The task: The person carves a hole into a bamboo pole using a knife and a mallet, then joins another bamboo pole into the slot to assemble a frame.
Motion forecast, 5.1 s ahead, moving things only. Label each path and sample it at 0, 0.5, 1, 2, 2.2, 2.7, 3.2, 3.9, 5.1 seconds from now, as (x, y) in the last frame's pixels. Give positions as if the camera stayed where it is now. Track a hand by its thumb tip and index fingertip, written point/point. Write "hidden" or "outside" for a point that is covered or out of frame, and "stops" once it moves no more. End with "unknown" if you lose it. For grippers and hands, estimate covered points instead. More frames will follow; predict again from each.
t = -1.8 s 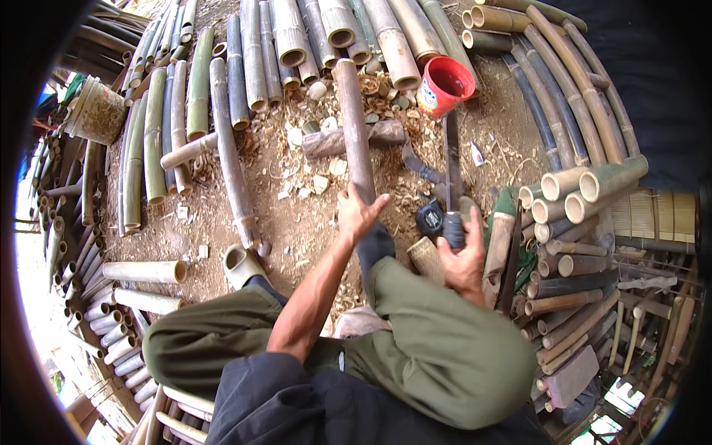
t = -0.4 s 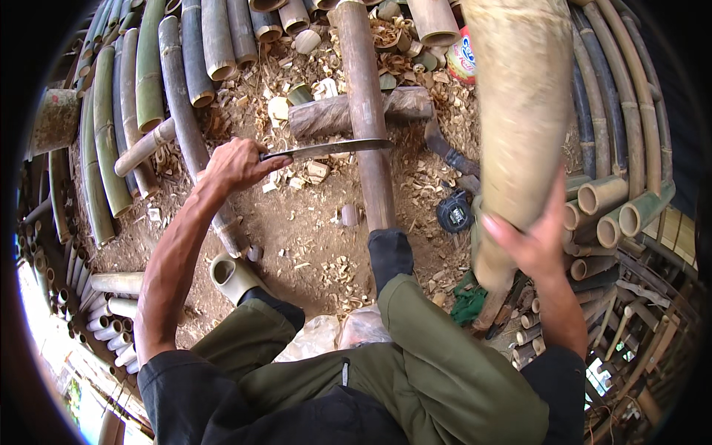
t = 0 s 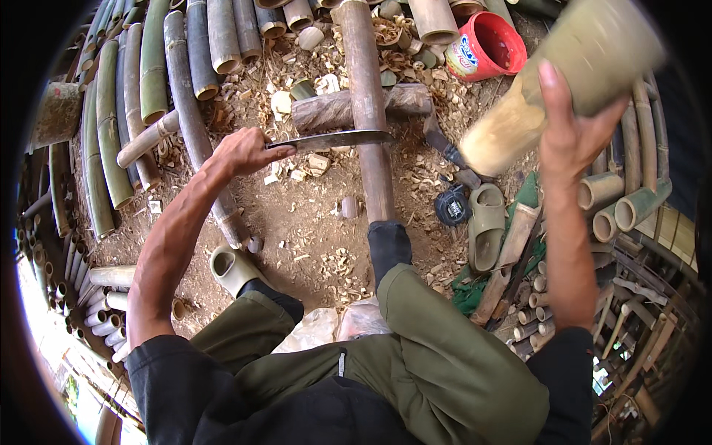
long machete with wooden handle: (303, 142) (311, 142) (313, 147) (317, 194) (317, 189) (314, 185) (314, 186) (318, 176) (313, 144)
thick pale bamboo mallet: (562, 83) (533, 107) (557, 142) (501, 151) (384, 236) (437, 186) (403, 266) (435, 256) (513, 126)
left hand: (292, 155)/(254, 164) (302, 154)/(266, 158) (293, 160)/(269, 159) (286, 209)/(278, 202) (286, 198)/(280, 194) (281, 194)/(276, 194) (284, 192)/(282, 189) (298, 189)/(279, 170) (298, 154)/(263, 161)
right hand: (541, 66)/(588, 49) (471, 147)/(514, 95) (538, 184)/(539, 136) (489, 205)/(514, 140) (451, 233)/(448, 181) (470, 189)/(442, 161) (447, 255)/(423, 230) (473, 272)/(462, 223) (481, 161)/(520, 105)

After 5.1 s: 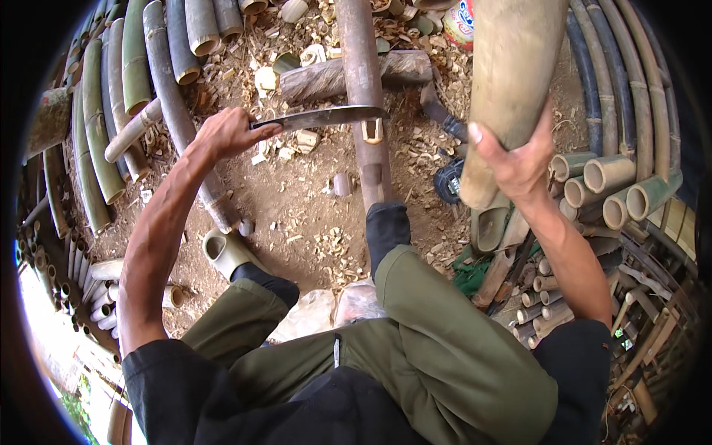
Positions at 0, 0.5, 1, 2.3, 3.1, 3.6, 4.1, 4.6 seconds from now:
long machete with wooden handle: (295, 121) (289, 136) (291, 150) (245, 73) stops
thick pale bamboo mallet: (512, 89) (429, 109) (434, 198) (432, 180) stops
short carving knife with dark handle: (449, 122) (449, 122) (449, 122) (428, 163) (404, 158) (403, 138) (333, 195) (348, 190)
left hand: (279, 134)/(245, 144) (272, 147)/(249, 140) (275, 164)/(256, 153) (399, 161)/(446, 166) (400, 152)/(402, 174) (372, 143)/(411, 160) (341, 232)/(327, 213) (356, 114)/(351, 119)
right hand: (476, 130)/(520, 67) (470, 159)/(481, 91) (474, 190)/(454, 153) (450, 172)/(429, 142) (413, 179)/(403, 149) (411, 145)/(414, 137) (334, 179)/(334, 196) (384, 132)/(363, 130)

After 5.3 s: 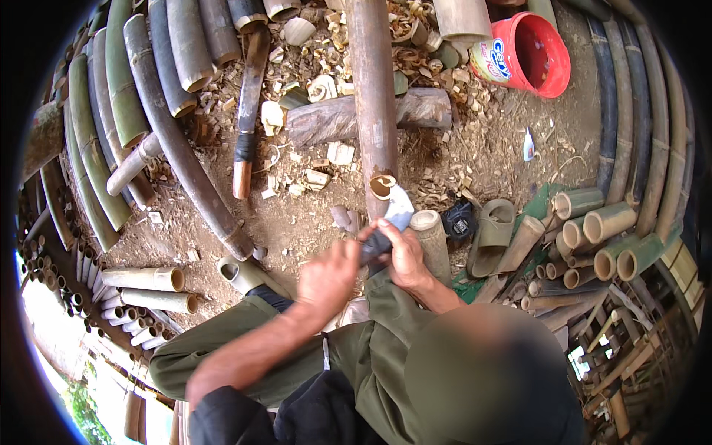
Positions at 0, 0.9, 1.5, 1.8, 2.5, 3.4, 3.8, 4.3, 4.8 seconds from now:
short carving knife with dark handle: (378, 239) (346, 235) (381, 207) (426, 224) (419, 163) (413, 225) (415, 153) (381, 245) (363, 202)
left hand: (346, 271)/(344, 257) (344, 253)/(331, 241) (354, 218)/(343, 223) (418, 272)/(390, 237) (373, 182)/(396, 179) (409, 207)/(412, 234) (363, 188)/(400, 189) (373, 287)/(361, 252) (317, 215)/(312, 208)
right hand: (381, 222)/(369, 227) (341, 219)/(343, 232) (393, 191)/(369, 198) (418, 235)/(408, 218) (400, 194)/(408, 193) (415, 239)/(413, 211) (404, 180)/(409, 176) (379, 231)/(374, 244) (386, 188)/(361, 183)

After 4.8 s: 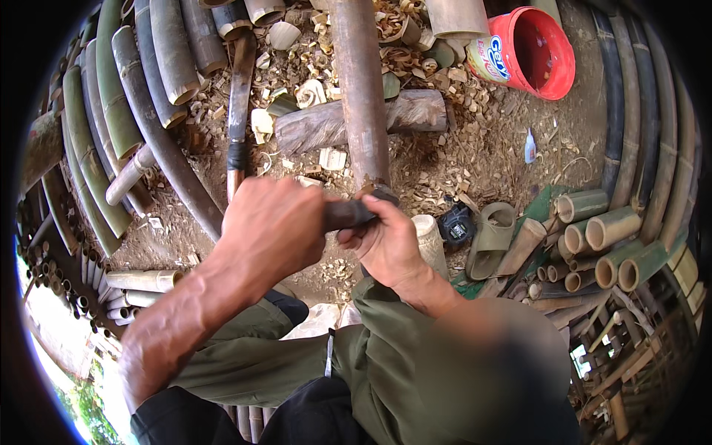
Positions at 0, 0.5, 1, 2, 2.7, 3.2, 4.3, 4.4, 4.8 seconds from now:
short carving knife with dark handle: (350, 214) (335, 233) (390, 243) (339, 225) (465, 234) (415, 229) (403, 159) (428, 185) (468, 163)
bamboo pole with side peg: (162, 150) (162, 150) (162, 150) (162, 150) (162, 150) (162, 150) (162, 150) (162, 150) (162, 187)
left hand: (304, 230)/(298, 222) (283, 234)/(281, 230) (392, 282)/(377, 262) (298, 223)/(295, 224) (461, 302)/(450, 237) (396, 217)/(412, 231) (355, 205)/(378, 214) (312, 209)/(304, 204) (207, 215)/(184, 208)
right hand: (375, 197)/(348, 193) (357, 223)/(338, 219) (383, 227)/(381, 230) (363, 214)/(343, 210) (452, 247)/(453, 218) (417, 243)/(413, 222) (393, 186)/(398, 181) (422, 201)/(417, 195) (472, 172)/(477, 143)

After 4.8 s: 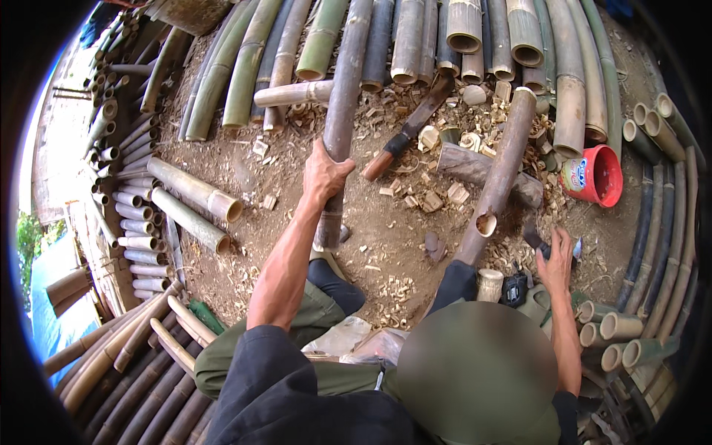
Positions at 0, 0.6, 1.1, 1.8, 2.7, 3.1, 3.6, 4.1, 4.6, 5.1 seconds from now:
short carving knife with dark handle: (540, 244) hidden hidden hidden (533, 293) (548, 244) (488, 290) (499, 256) (510, 248) (457, 281)
bamboo pole with side peg: (342, 111) (546, 310) (531, 282) (537, 279) (507, 228) (347, 74) (370, 83) stops
left hand: (350, 162)/(325, 146) (480, 396)/(497, 326) (478, 378)/(488, 308) (477, 377)/(487, 308) (424, 360)/(442, 269) (344, 126)/(321, 88) (510, 264)/(477, 273) (505, 234)/(510, 250) (495, 231)/(511, 236) (474, 253)/(467, 269)
right hand: (542, 249)/(553, 228) (576, 266)/(570, 242) (547, 237)/(547, 220) (551, 240)/(551, 222) (597, 220)/(605, 198) (545, 256)/(544, 241) (498, 294)/(502, 272) (516, 255)/(517, 248) (514, 251)/(515, 245) (464, 281)/(472, 267)

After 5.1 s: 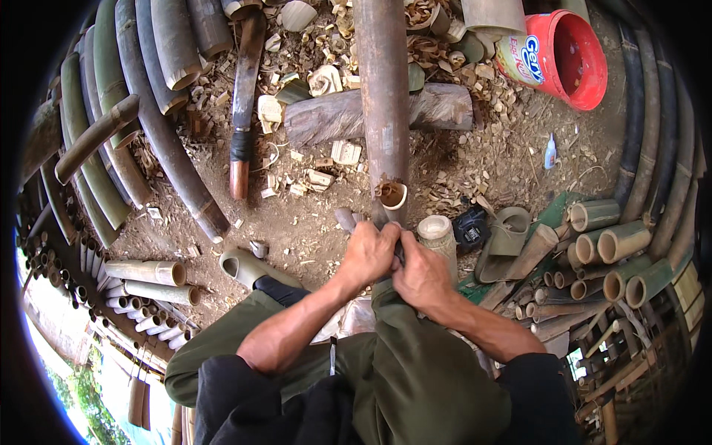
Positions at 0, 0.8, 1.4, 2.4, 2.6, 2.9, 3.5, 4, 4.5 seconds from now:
short carving knife with dark handle: (396, 243) (432, 163) (372, 246) (348, 240) (387, 264) (353, 242) (390, 250) (369, 203) (342, 229)
left hand: (394, 224)/(395, 239) (376, 178)/(407, 192) (360, 286)/(350, 253) (302, 263)/(308, 245) (341, 280)/(344, 266) (305, 263)/(312, 245) (386, 283)/(375, 252) (340, 195)/(334, 189) (297, 235)/(297, 231)
right hand: (395, 260)/(400, 237) (415, 198)/(421, 192) (370, 232)/(366, 247) (372, 232)/(352, 230) (391, 256)/(380, 250) (373, 236)/(353, 233) (381, 240)/(381, 241) (404, 195)/(384, 186) (372, 225)/(348, 218)

